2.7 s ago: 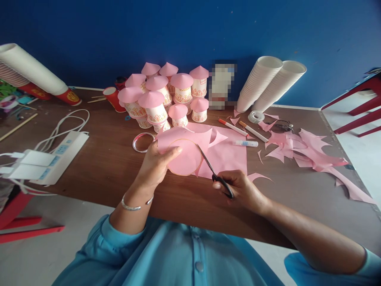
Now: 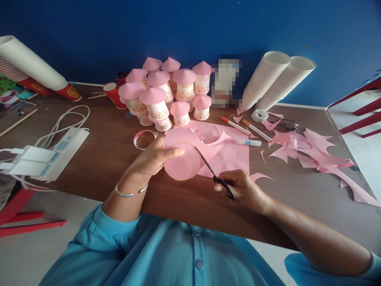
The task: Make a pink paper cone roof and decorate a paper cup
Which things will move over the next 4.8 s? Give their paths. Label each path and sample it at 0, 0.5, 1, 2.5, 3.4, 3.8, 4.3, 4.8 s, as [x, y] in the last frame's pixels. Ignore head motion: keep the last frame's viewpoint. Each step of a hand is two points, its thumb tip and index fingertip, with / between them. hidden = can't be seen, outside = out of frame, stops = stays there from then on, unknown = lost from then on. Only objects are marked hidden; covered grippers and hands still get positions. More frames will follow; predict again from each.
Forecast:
black-handled scissors: [214, 176] [214, 177] [214, 177] [213, 171] stops
pink paper circle: [183, 162] [182, 163] [181, 163] [187, 149] [193, 155] [194, 157] stops
pink paper offcut: [209, 149] [208, 152] [208, 156] [205, 134] [210, 139] [213, 142] stops
right hand: [208, 188]/[228, 194] [208, 190]/[227, 194] [208, 190]/[230, 194] [205, 182]/[217, 190] [208, 180]/[218, 187] [207, 180]/[219, 187] stops

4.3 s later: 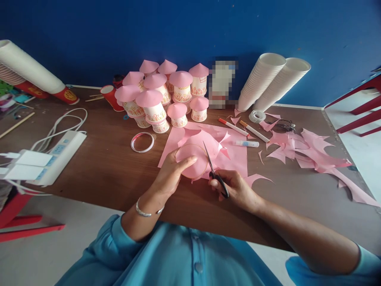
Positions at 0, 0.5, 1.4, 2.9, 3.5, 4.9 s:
pink paper circle: [192, 160] [191, 161] [188, 160] [182, 161] stops
left hand: [201, 156]/[198, 155] [199, 156]/[198, 153] [199, 158]/[198, 152] [193, 159]/[194, 150] [192, 159]/[193, 148] [191, 160]/[191, 157]
right hand: [204, 183]/[218, 189] [205, 183]/[219, 190] [206, 184]/[220, 192] [206, 187]/[225, 195] stops

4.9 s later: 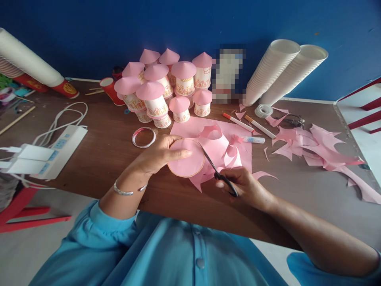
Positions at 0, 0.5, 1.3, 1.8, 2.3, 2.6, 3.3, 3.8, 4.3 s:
black-handled scissors: [217, 172] [220, 168] [221, 160] [220, 161] [220, 162] stops
pink paper circle: [186, 157] [189, 150] [195, 139] [194, 139] [194, 140] [194, 143] [192, 141] stops
pink paper offcut: [214, 149] [218, 146] [223, 142] stops
right hand: [210, 185]/[231, 191] [215, 178]/[231, 189] [216, 166]/[225, 180] [216, 165]/[226, 181] [212, 170]/[225, 181] [211, 171]/[225, 180] [212, 170]/[225, 181] [211, 170]/[225, 181] [210, 173]/[225, 181]

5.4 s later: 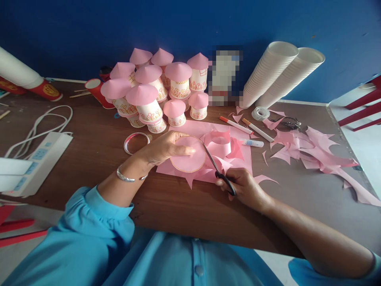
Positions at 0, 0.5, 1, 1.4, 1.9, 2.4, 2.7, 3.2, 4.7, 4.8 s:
black-handled scissors: [217, 172] [217, 173] [218, 173] [293, 154] [249, 163] [334, 130] [289, 148] [249, 137] [234, 136] [231, 136]
pink paper circle: [188, 154] [186, 155] [186, 150] [185, 140] [185, 137] [185, 136] [186, 137] [192, 141] [198, 143] [201, 146]
pink paper offcut: [219, 149] [219, 149] [219, 149] [229, 167] [246, 208] [325, 116] [293, 149] [292, 156] stops
left hand: [198, 153]/[200, 152] [197, 153]/[199, 152] [197, 147]/[200, 143] [192, 136]/[193, 129] [191, 133]/[193, 127] [191, 132]/[190, 128] [192, 132]/[193, 127] [197, 136]/[195, 132] [203, 137]/[200, 136] [206, 141]/[202, 142]
right hand: [210, 182]/[226, 190] [211, 183]/[225, 191] [212, 182]/[225, 191] [277, 159]/[279, 173] [246, 170]/[249, 162] [355, 133]/[363, 122] [294, 155]/[297, 146] [224, 153]/[235, 143] [213, 148]/[219, 143] [211, 149]/[218, 145]

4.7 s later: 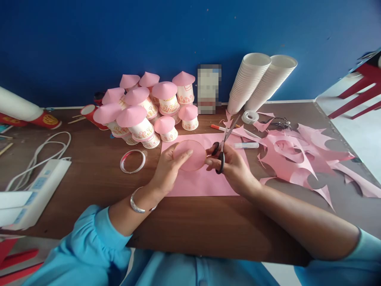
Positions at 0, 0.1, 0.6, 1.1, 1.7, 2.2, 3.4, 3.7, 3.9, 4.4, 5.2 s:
black-handled scissors: [223, 145] [221, 145] [225, 144] [217, 150] [211, 154] [206, 155] [204, 164] stops
pink paper circle: [190, 156] [193, 158] [198, 154] [189, 159] [188, 160] [179, 156] [179, 163] [180, 164] [180, 164] [180, 164] [176, 164]
left hand: [193, 149]/[192, 148] [197, 153]/[194, 153] [180, 148]/[188, 151] [191, 153]/[188, 158] [192, 152]/[187, 160] [184, 150]/[180, 156] [186, 155]/[188, 153] [186, 155]/[188, 155] [186, 155]/[188, 156] [186, 156]/[188, 157] [183, 156]/[180, 160]
right hand: [204, 160]/[211, 152] [202, 161]/[210, 155] [208, 157]/[214, 153] [201, 164]/[208, 160] [198, 170]/[207, 163] [201, 167]/[210, 167] [198, 178]/[201, 177] [197, 178]/[202, 177] [197, 177]/[203, 178] [197, 177]/[205, 180] [199, 177]/[208, 180]

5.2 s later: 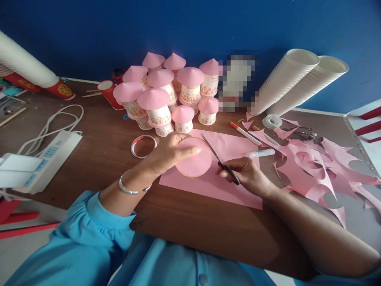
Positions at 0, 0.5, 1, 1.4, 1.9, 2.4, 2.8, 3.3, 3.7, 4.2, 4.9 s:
black-handled scissors: [220, 162] [239, 152] [248, 146] [239, 149] [237, 152] [241, 149] [236, 151] [231, 150] [236, 153] [235, 152] [222, 162]
pink paper circle: [193, 156] [204, 154] [210, 159] [212, 148] [208, 165] [208, 154] [202, 157] [200, 149] [206, 154] [202, 147] [192, 132]
left hand: [204, 149]/[198, 153] [211, 147]/[207, 153] [208, 152]/[196, 160] [207, 146]/[198, 157] [214, 163]/[197, 165] [213, 155]/[210, 154] [206, 149]/[196, 153] [201, 139]/[189, 146] [208, 146]/[195, 152] [204, 142]/[196, 146] [195, 129]/[185, 136]
right hand: [216, 175]/[221, 179] [218, 167]/[218, 160] [227, 157]/[230, 154] [217, 163]/[223, 162] [216, 169]/[225, 164] [220, 163]/[225, 159] [217, 166]/[221, 162] [224, 157]/[218, 166] [217, 168]/[220, 162] [220, 166]/[219, 162] [214, 178]/[218, 176]

